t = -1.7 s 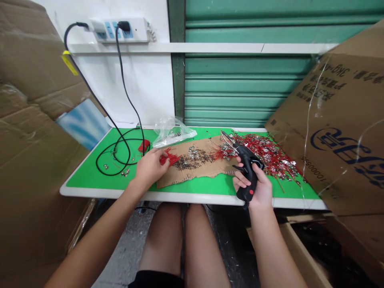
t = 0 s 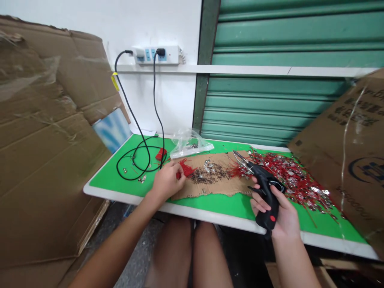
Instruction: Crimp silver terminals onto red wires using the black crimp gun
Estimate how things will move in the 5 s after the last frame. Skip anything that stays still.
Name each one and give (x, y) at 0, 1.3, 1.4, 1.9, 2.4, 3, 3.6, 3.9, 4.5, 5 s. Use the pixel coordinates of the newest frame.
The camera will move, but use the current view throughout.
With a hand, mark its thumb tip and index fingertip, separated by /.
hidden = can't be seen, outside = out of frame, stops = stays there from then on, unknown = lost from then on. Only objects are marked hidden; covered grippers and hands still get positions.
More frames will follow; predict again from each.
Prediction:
black crimp gun: (265, 188) (245, 190) (244, 190) (245, 190) (244, 190) (244, 190) (244, 190) (244, 191) (246, 190) (262, 187)
left hand: (181, 174)/(181, 176) (188, 182)/(188, 183) stops
right hand: (268, 184)/(260, 179) (236, 188)/(232, 200) (236, 188)/(233, 201) (234, 188)/(232, 200) (234, 189)/(233, 194) (232, 188)/(235, 197) (233, 188)/(233, 198) (234, 188)/(233, 198) (238, 188)/(234, 191) (258, 184)/(247, 180)

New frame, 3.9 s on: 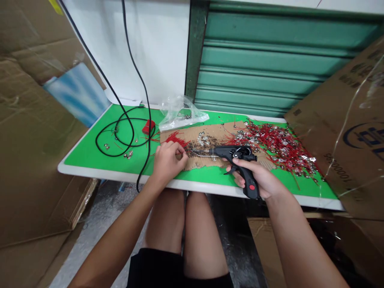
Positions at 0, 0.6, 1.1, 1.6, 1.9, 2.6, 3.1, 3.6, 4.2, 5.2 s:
black crimp gun: (240, 161) (242, 160) (259, 156) (262, 155) (261, 155) (262, 156) (270, 156) (275, 155) (272, 157) (269, 156)
left hand: (182, 153)/(182, 155) (182, 154)/(182, 156) (183, 154)/(183, 156) (183, 154)/(183, 156) (183, 154)/(183, 156) (182, 154)/(182, 156) (182, 151)/(183, 153) (230, 142)/(229, 143) (201, 140)/(198, 144) (204, 143)/(205, 144)
right hand: (230, 159)/(228, 168) (235, 159)/(229, 161) (256, 153)/(244, 150) (262, 153)/(254, 148) (262, 153)/(255, 148) (262, 152)/(256, 147) (273, 155)/(266, 146) (279, 155)/(273, 146) (274, 154)/(268, 147) (272, 154)/(264, 146)

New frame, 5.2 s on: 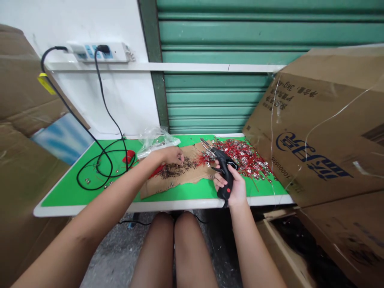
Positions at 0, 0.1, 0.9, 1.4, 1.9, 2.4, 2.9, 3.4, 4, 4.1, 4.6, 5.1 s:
black crimp gun: (224, 166) (225, 166) (222, 167) (222, 169) (223, 168) (222, 170) (218, 171) (201, 172) stops
left hand: (179, 163)/(180, 164) (179, 163)/(179, 164) (172, 169)/(169, 169) (160, 168)/(155, 159) (157, 170)/(153, 163) (157, 171)/(155, 176) (155, 170)/(156, 170) (158, 173)/(158, 174) stops
right hand: (225, 165)/(220, 160) (226, 165)/(221, 160) (224, 165)/(219, 161) (223, 165)/(218, 161) (223, 165)/(217, 161) (223, 165)/(217, 162) (215, 167)/(210, 164) (195, 172)/(194, 182) stops

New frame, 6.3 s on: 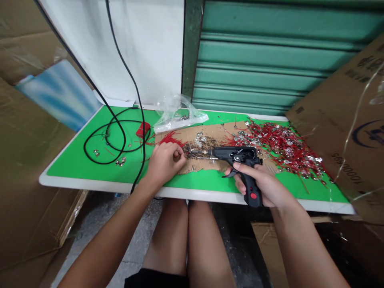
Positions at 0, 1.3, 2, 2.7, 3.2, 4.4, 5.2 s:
black crimp gun: (242, 163) (258, 158) (263, 159) (274, 156) (280, 154) (275, 158) (272, 156)
left hand: (181, 156)/(181, 157) (181, 156)/(182, 158) (181, 155)/(181, 158) (181, 155)/(181, 155) (191, 155)/(190, 156) (197, 144)/(195, 142) (198, 144)/(193, 146)
right hand: (231, 163)/(226, 173) (254, 154)/(244, 154) (260, 155)/(248, 151) (278, 154)/(268, 147) (286, 155)/(280, 149) (278, 155)/(269, 149) (277, 154)/(265, 150)

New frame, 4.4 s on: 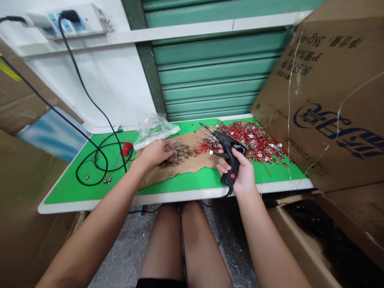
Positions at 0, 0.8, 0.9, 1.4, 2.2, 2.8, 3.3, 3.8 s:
black crimp gun: (229, 151) (226, 150) (226, 150) (227, 150) (222, 150) (221, 151) (218, 151) (203, 158)
left hand: (172, 152)/(172, 151) (173, 152)/(170, 154) (171, 151)/(169, 154) (162, 153)/(160, 156) (150, 157)/(151, 159) (161, 164)/(163, 164) stops
right hand: (230, 148)/(224, 145) (228, 148)/(221, 146) (228, 148)/(221, 145) (228, 148)/(222, 145) (224, 148)/(217, 146) (223, 148)/(216, 147) (218, 150)/(211, 149) (197, 159)/(199, 169)

